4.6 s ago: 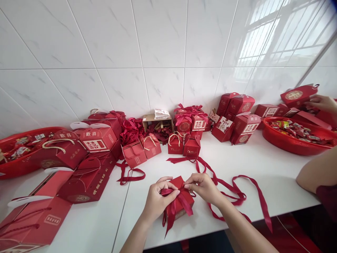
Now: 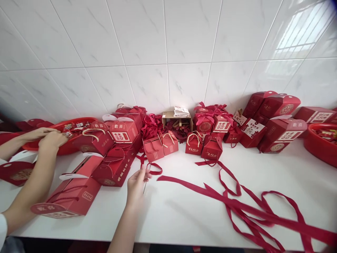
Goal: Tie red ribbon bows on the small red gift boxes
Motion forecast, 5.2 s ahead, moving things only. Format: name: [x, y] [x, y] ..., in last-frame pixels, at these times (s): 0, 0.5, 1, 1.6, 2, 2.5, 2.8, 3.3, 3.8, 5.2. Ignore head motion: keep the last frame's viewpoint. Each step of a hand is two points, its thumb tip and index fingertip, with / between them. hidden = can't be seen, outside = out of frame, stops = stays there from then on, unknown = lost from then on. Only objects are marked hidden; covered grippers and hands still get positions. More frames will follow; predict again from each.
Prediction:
small red gift box with red cord handle: [153, 149] [153, 150] [177, 184] [184, 189] [186, 187] [187, 188] [187, 188] [190, 192] [183, 190] [189, 195]
red satin ribbon: hidden hidden [259, 215] [206, 217] [204, 219] [205, 216] [204, 215] [199, 210] [218, 219] [189, 190]
left hand: [146, 164]/[148, 170] [151, 150]/[148, 147] [162, 181]/[159, 177] [144, 190]/[142, 186] [178, 193]/[185, 191] [184, 190]/[192, 187] [188, 189]/[196, 189] [191, 180]/[200, 180] [169, 178]/[168, 177] [159, 181]/[157, 188]

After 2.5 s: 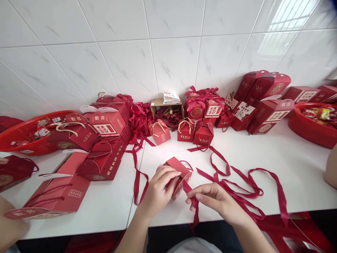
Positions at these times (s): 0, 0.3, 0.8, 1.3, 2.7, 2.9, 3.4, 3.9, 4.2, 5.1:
small red gift box with red cord handle: [176, 176] [177, 177] [178, 182] [174, 178] [179, 183] [179, 183] [182, 182] [182, 182] [181, 182] [179, 182]
red satin ribbon: [194, 202] [194, 200] [188, 198] [206, 207] [180, 178] [180, 175] [182, 171] [182, 171] [183, 172] [179, 179]
left hand: [174, 179]/[182, 175] [179, 178]/[186, 177] [180, 169]/[187, 169] [159, 169]/[158, 167] [149, 172]/[148, 179] [137, 178]/[134, 181] [170, 170]/[170, 171] [169, 171]/[170, 168] [172, 182]/[175, 177] [166, 177]/[160, 185]
right hand: [196, 197]/[187, 199] [193, 192]/[184, 192] [183, 177]/[177, 171] [230, 182]/[217, 192] [193, 158]/[190, 160] [204, 176]/[202, 175] [196, 174]/[199, 179] [196, 174]/[199, 181] [192, 184]/[196, 181] [195, 179]/[200, 184]

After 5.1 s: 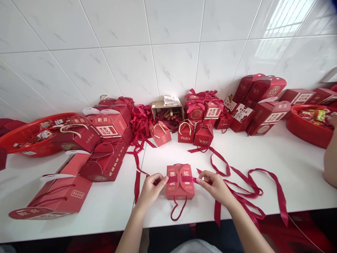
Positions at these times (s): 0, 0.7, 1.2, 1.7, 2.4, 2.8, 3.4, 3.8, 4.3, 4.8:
red satin ribbon: [180, 179] [181, 177] [181, 177] [180, 175] [195, 169] [195, 168] [181, 149] [180, 167] [177, 158] [180, 176]
left hand: [167, 177]/[161, 185] [154, 184]/[155, 187] [153, 181]/[158, 179] [135, 166]/[139, 168] [163, 148]/[169, 152] [160, 146]/[164, 158] [177, 153]/[169, 129] [177, 161]/[170, 132] [168, 155]/[163, 133] [128, 187]/[131, 181]
right hand: [196, 179]/[201, 184] [207, 174]/[206, 171] [208, 174]/[202, 177] [218, 159]/[215, 155] [208, 136]/[205, 136] [208, 140]/[205, 146] [193, 147]/[187, 143] [191, 162]/[181, 166] [196, 158]/[184, 159] [230, 175]/[228, 175]

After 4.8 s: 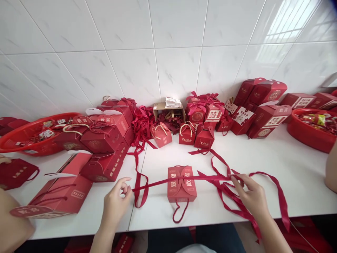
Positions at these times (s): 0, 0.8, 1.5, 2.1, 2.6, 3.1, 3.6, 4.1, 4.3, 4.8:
red satin ribbon: [181, 178] [182, 177] [188, 177] [187, 173] [181, 176] [179, 176] [177, 174] [180, 169] stops
left hand: [129, 187]/[132, 181] [175, 179]/[169, 176] [180, 182]/[177, 178] [184, 173]/[185, 173] [177, 175]/[175, 170] [168, 177]/[167, 169] [163, 182]/[161, 183] [183, 164]/[186, 163] [178, 154]/[176, 150] [175, 178]/[175, 180]
right hand: [231, 177]/[229, 177] [190, 176]/[192, 172] [202, 173]/[204, 184] [187, 178]/[183, 172] [182, 179]/[176, 177] [181, 177]/[179, 178] [181, 175]/[178, 180] [179, 179]/[179, 184] [180, 174]/[183, 186] [181, 174]/[186, 172]

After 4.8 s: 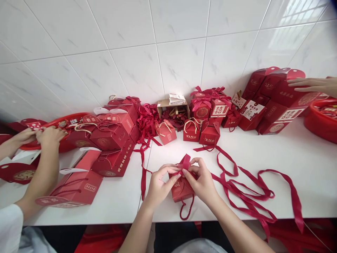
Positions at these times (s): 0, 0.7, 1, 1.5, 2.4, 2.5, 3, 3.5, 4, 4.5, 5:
red satin ribbon: [183, 167] [183, 169] [184, 170] [186, 168] [187, 178] [187, 177] [185, 179] stops
left hand: [179, 174]/[179, 176] [177, 174]/[178, 178] [178, 172]/[178, 171] [181, 171]/[183, 172] [181, 174]/[181, 177] [181, 174]/[181, 177] [179, 176]/[184, 173] [175, 172]/[178, 174] [173, 178]/[177, 180] [176, 175]/[178, 183] [180, 174]/[174, 180]
right hand: [184, 170]/[189, 168] [184, 175]/[182, 176] [183, 173]/[182, 180] [189, 172]/[183, 176] [199, 193]/[197, 176] [196, 182]/[194, 169] [187, 174]/[182, 172] [190, 180]/[179, 186] [190, 182]/[179, 188] stops

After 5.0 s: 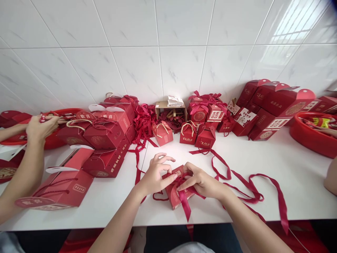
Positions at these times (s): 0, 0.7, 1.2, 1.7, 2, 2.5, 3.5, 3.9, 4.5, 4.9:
small red gift box with red cord handle: [179, 188] [180, 188] [180, 188] [180, 189] [180, 189] [181, 190] [215, 170] [226, 130] [234, 99] [222, 103]
red satin ribbon: [181, 183] [183, 181] [182, 180] [183, 181] [184, 181] [183, 183] [226, 163] [233, 123] [237, 92] [224, 97]
left hand: [176, 177]/[170, 182] [181, 176]/[170, 183] [181, 176]/[181, 179] [184, 183]/[180, 179] [182, 182]/[181, 181] [181, 182]/[176, 188] [188, 160]/[184, 148] [216, 144]/[214, 129] [204, 143]/[208, 133] [205, 144]/[208, 133]
right hand: [185, 186]/[176, 191] [187, 174]/[191, 172] [191, 172]/[197, 170] [191, 175]/[197, 172] [192, 176]/[198, 172] [193, 174]/[205, 177] [214, 186]/[237, 167] unknown

